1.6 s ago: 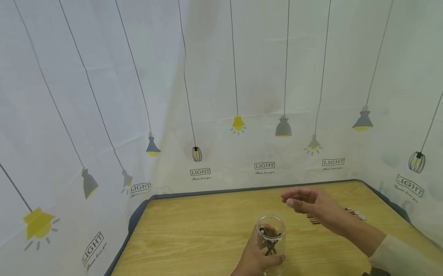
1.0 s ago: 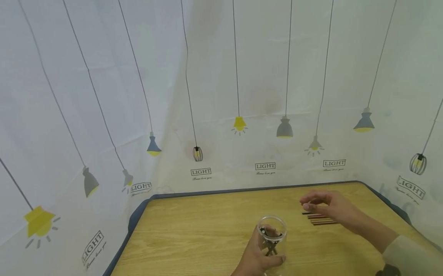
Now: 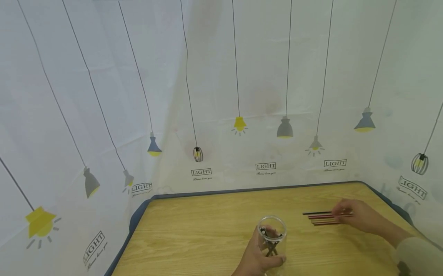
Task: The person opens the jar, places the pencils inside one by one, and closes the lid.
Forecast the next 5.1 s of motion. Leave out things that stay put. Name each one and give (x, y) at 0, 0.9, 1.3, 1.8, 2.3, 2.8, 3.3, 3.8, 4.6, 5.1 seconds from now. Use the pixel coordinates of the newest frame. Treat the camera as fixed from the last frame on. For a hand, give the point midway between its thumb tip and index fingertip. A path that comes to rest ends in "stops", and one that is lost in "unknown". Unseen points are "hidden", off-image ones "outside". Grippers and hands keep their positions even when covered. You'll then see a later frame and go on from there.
dark red pencil: (336, 223) (336, 223) (341, 227) (337, 227) (317, 213) (299, 195) (286, 189) (282, 187) (281, 189) (278, 189)
left hand: (277, 237) (277, 238) (277, 238) (277, 238) (277, 237) (277, 239) (277, 238) (278, 228) (282, 225) (281, 225)
right hand: (328, 212) (343, 220) (347, 222) (341, 224) (318, 214) (297, 201) (283, 199) (280, 198) stops

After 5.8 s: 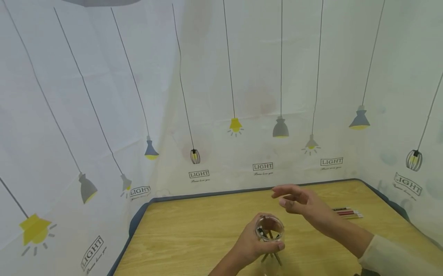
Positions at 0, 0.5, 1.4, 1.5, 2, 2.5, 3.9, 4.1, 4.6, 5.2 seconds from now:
yellow pencil: (343, 219) (343, 219) (343, 219) (343, 219) (343, 219) (343, 219) (343, 219) (331, 220) (330, 223) (327, 222)
right hand: (275, 194) (281, 191) (287, 198) (289, 201) (305, 210) (323, 214) (343, 217) (343, 217) (346, 219) (342, 219)

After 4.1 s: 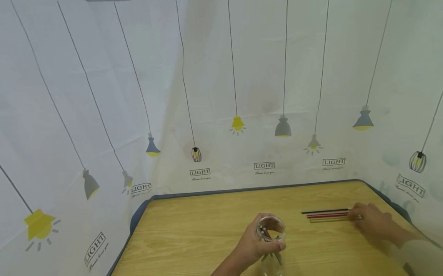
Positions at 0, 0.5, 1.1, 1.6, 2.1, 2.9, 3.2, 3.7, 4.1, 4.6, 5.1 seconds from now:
yellow pencil: (335, 221) (335, 224) (333, 222) (323, 213) (305, 197) (284, 187) (278, 185) (273, 184) (272, 183) stops
right hand: (344, 218) (347, 220) (344, 220) (332, 214) (310, 203) (288, 197) (282, 198) (276, 198) (274, 198) stops

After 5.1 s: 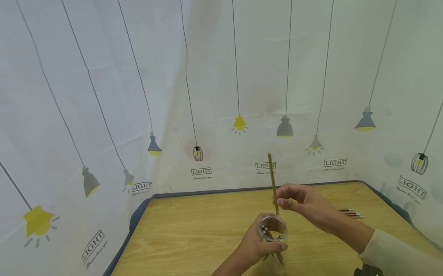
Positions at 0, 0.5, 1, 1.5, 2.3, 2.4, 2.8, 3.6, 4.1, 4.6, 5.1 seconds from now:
right hand: (274, 198) (274, 199) (274, 199) (273, 199) (279, 186) (282, 185) (289, 190) (326, 202) (338, 209) (341, 212) (339, 216)

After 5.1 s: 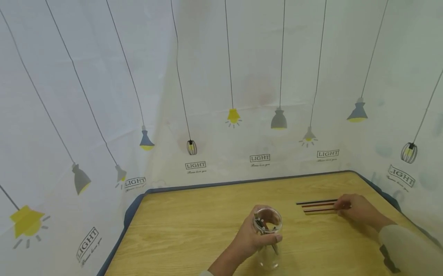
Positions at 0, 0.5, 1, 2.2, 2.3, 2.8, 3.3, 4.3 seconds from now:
golden-brown pencil: (330, 213) (329, 214) (319, 204) (286, 181) (285, 182) (277, 180) (271, 177) (267, 179)
right hand: (331, 206) (329, 208) (321, 202) (286, 185) (285, 185) (277, 186) (272, 184) (268, 187)

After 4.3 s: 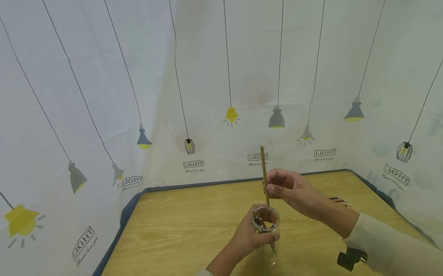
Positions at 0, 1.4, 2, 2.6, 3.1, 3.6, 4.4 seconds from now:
golden-brown pencil: (265, 177) (268, 181) (272, 212) hidden hidden hidden hidden
right hand: (266, 185) (269, 188) (272, 188) (275, 185) (272, 187) (279, 189) (302, 194)

